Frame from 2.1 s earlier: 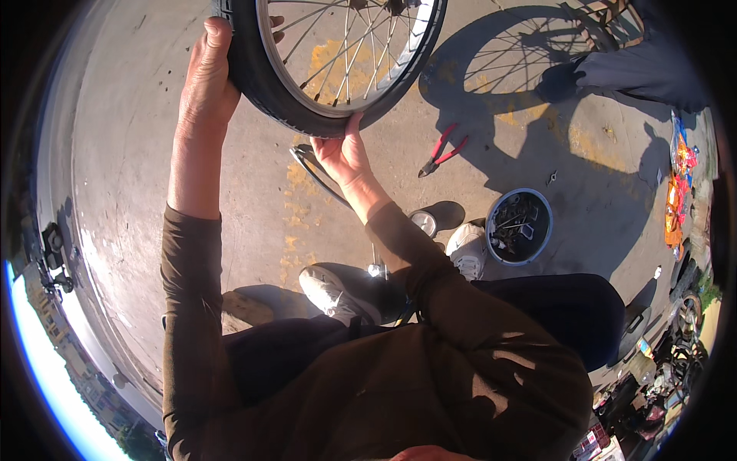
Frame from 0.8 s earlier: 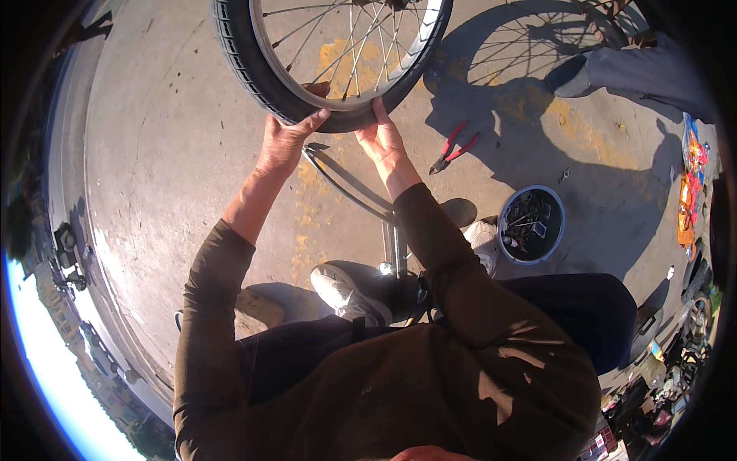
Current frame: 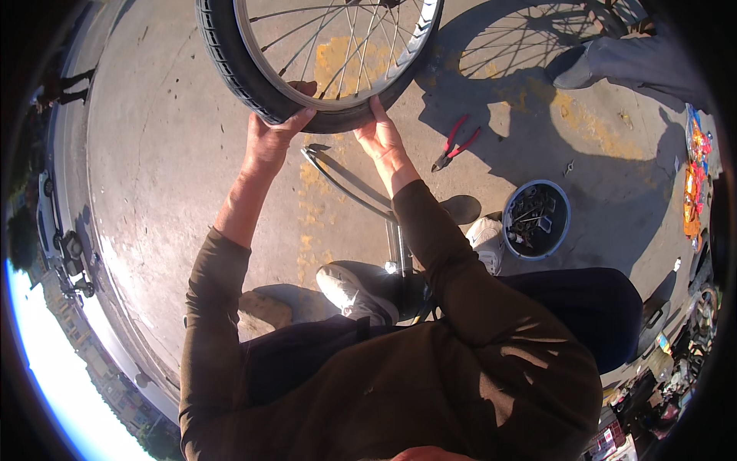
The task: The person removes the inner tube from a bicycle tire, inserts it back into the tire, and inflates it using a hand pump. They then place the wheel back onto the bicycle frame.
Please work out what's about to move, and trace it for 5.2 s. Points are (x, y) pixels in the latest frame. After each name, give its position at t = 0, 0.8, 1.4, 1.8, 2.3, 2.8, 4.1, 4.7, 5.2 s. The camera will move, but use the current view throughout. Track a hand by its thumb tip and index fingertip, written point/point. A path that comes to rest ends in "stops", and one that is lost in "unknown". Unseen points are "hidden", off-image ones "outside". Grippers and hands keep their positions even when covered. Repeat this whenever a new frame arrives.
spoked bicycle wheel with black tire: (328, 41) (336, 34) (341, 8) outside outside (357, 79) (325, 39) (327, 27) (321, 28)
left hand: (316, 111)/(306, 85) (243, 105)/(268, 56) (210, 67)/(267, 46) (215, 61)/(260, 47) (223, 55)/(264, 43) (259, 65)/(291, 59) (361, 88)/(361, 104) (351, 88)/(358, 94) (355, 90)/(363, 93)
right hand: (376, 96)/(367, 91) (397, 87)/(358, 86) (319, 73)/(312, 67) (307, 64)/(299, 67) (307, 75)/(293, 78) (324, 62)/(319, 60) (503, 156)/(500, 154) (566, 160)/(567, 164) (558, 170)/(564, 172)

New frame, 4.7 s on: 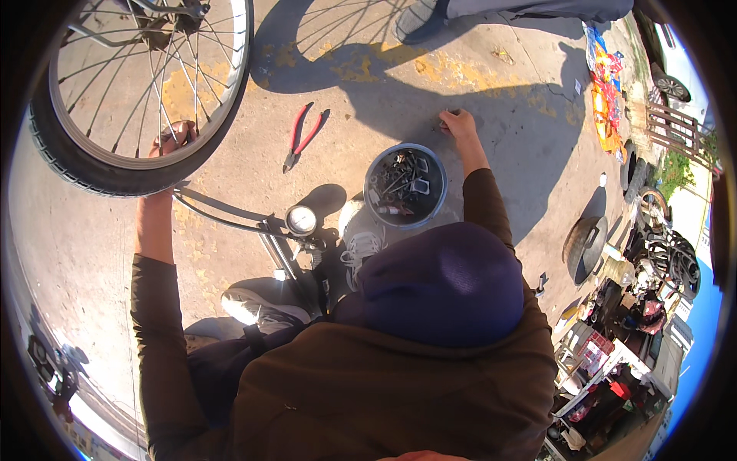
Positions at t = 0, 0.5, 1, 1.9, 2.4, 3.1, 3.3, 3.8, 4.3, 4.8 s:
spoked bicycle wheel with black tire: (150, 75) (146, 78) (168, 82) (169, 82) (176, 77) (172, 80) (173, 78) (172, 80) (177, 73) (186, 70)
small metal valve tool: (443, 123) (435, 124) (249, 89) (208, 104) (189, 111) (189, 108) (184, 111) (178, 116) (187, 105) (203, 96)
left hand: (183, 125)/(192, 128) (188, 125)/(197, 123) (194, 125)/(210, 115) (202, 121)/(211, 117) (180, 138)/(215, 113) (194, 127)/(206, 118) (195, 126)/(207, 117) (195, 127)/(205, 118) (200, 125)/(209, 116) (206, 124)/(215, 116)
right hand: (438, 114)/(441, 117) (431, 126)/(440, 126) (266, 88)/(265, 82) (217, 102)/(216, 101) (215, 90)/(213, 97) (210, 90)/(213, 90) (208, 90)/(210, 94) (202, 88)/(205, 94) (200, 93)/(224, 89) (208, 90)/(230, 80)

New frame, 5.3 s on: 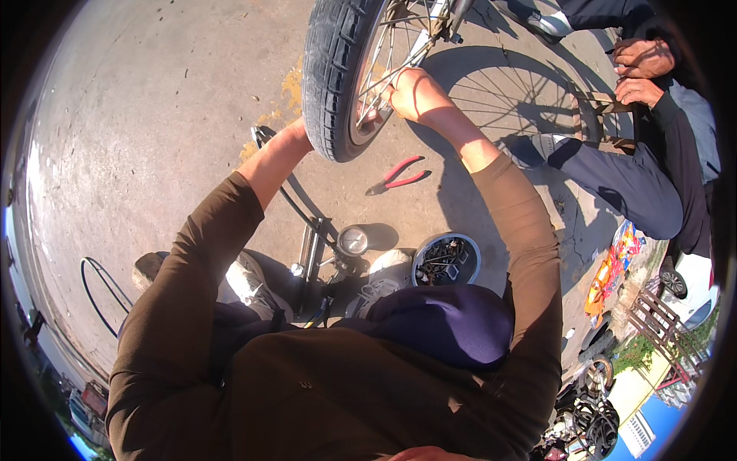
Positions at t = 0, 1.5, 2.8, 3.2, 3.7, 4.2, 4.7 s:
spoked bicycle wheel with black tire: (378, 58) (366, 67) (363, 77) (356, 66) (346, 36) (348, 51) (337, 87)
small metal valve tool: (386, 95) (384, 99) (377, 108) (381, 107) (384, 104) (403, 77) (407, 227)
left hand: (362, 117)/(369, 114) (369, 117)/(372, 114) (367, 112)/(368, 113) (366, 114)/(369, 117) (373, 117)/(376, 124) (379, 113)/(379, 115) (362, 103)/(367, 101)
right hand: (381, 87)/(388, 89) (375, 92)/(379, 97) (375, 98)/(376, 109) (375, 99)/(380, 111) (372, 101)/(380, 106) (398, 72)/(400, 81) (395, 226)/(404, 216)

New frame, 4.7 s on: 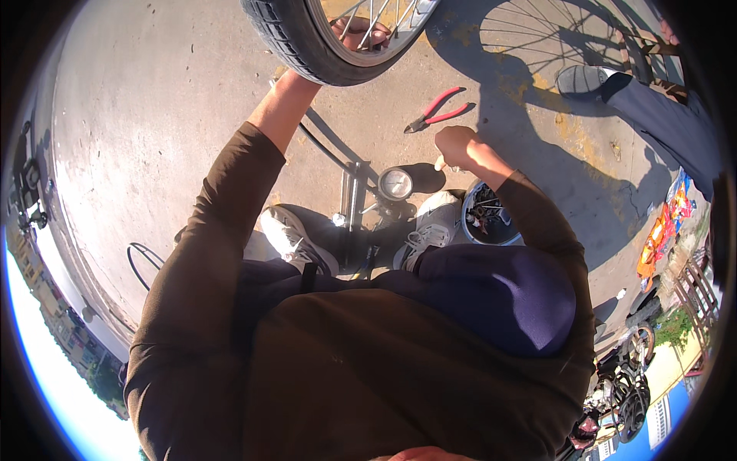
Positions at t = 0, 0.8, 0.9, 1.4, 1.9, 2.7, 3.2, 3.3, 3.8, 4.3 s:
spoked bicycle wheel with black tire: (351, 23) (355, 3) outside outside outside outside outside outside outside outside
tire inflator with pressure gauge and hose: (395, 187) (387, 168) (400, 168) (460, 131) (458, 139) (403, 110) (454, 111) (470, 123) (471, 113) (467, 96)
left hand: (383, 35)/(389, 34) (369, 34)/(371, 39) (357, 27)/(361, 34) (344, 48)/(351, 35) (355, 38)/(363, 37) (371, 30)/(381, 30) (337, 25)/(353, 23) (333, 26)/(354, 24) (340, 27)/(354, 30) (343, 30)/(356, 32)
right hand: (442, 167)/(450, 157) (385, 178)/(388, 172) (395, 181)/(401, 174) (466, 81)/(463, 66) (474, 63)/(459, 67) (343, 133)/(335, 130) (404, 14)/(393, 14) (405, 18)/(395, 19) (395, 15)/(395, 6) (388, 12)/(398, 19)

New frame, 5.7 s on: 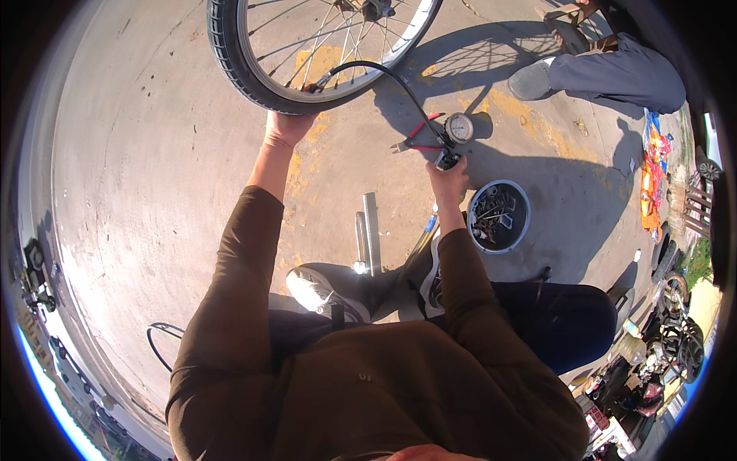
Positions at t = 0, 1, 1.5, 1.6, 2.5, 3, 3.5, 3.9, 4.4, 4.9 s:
spoked bicycle wheel with black tire: (328, 35) (331, 7) (334, 6) (336, 2) (339, 3) (375, 7) (384, 5) (389, 1) (384, 1) (382, 8)
tire inflator with pressure gauge and hose: (453, 138) (445, 134) (445, 133) (439, 131) (438, 129) (447, 163) (463, 137) stops
left hand: (285, 84)/(304, 84) (269, 83)/(293, 83) (248, 88)/(265, 78) (234, 89)/(251, 73) (267, 82)/(262, 64) (441, 109)/(418, 60) (509, 79)/(473, 48) (510, 82)/(477, 51) (502, 81)/(466, 52) (499, 81)/(463, 49)
right hand: (428, 165)/(466, 156) (421, 164)/(455, 148) (420, 164)/(453, 149) (418, 165)/(450, 148) (417, 161)/(449, 147) (429, 151)/(453, 136) (448, 151)/(473, 140) (453, 155)/(479, 145) (452, 158)/(479, 149) (448, 158)/(478, 148)

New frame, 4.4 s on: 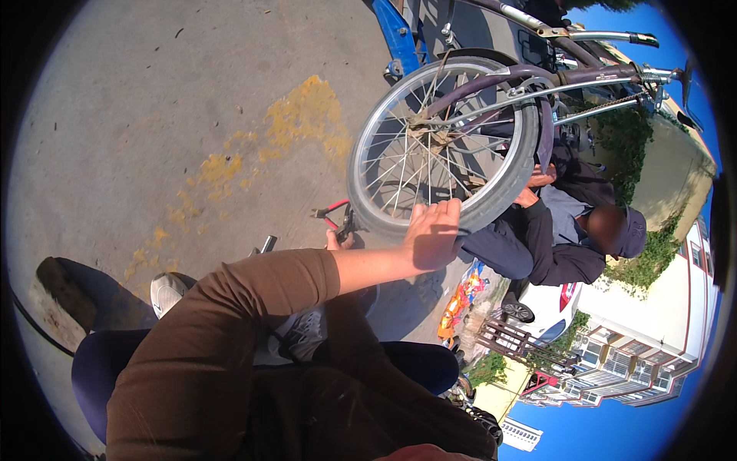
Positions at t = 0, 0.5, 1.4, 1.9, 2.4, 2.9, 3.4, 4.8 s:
spoked bicycle wheel with black tire: (441, 144) (437, 148) (388, 127) (403, 107) (403, 108) (394, 108) (394, 106) (405, 107)
tire inflator with pressure gauge and hose: (347, 225) (348, 223) (332, 194) (329, 193) (329, 193) (329, 191) (329, 190) (353, 206)
left hand: (457, 239)/(453, 214) (457, 239)/(453, 211) (391, 51)/(378, 22) (362, 39)/(359, 8) (369, 43)/(365, 13) (369, 41)/(364, 16) (368, 40)/(362, 16) (345, 42)/(335, 11)
right hand: (335, 237)/(353, 239) (333, 237)/(354, 239) (300, 211)/(332, 210) (297, 212)/(328, 209) (298, 215)/(329, 210) (296, 211)/(328, 208) (295, 211)/(328, 207) (347, 97)/(351, 95)

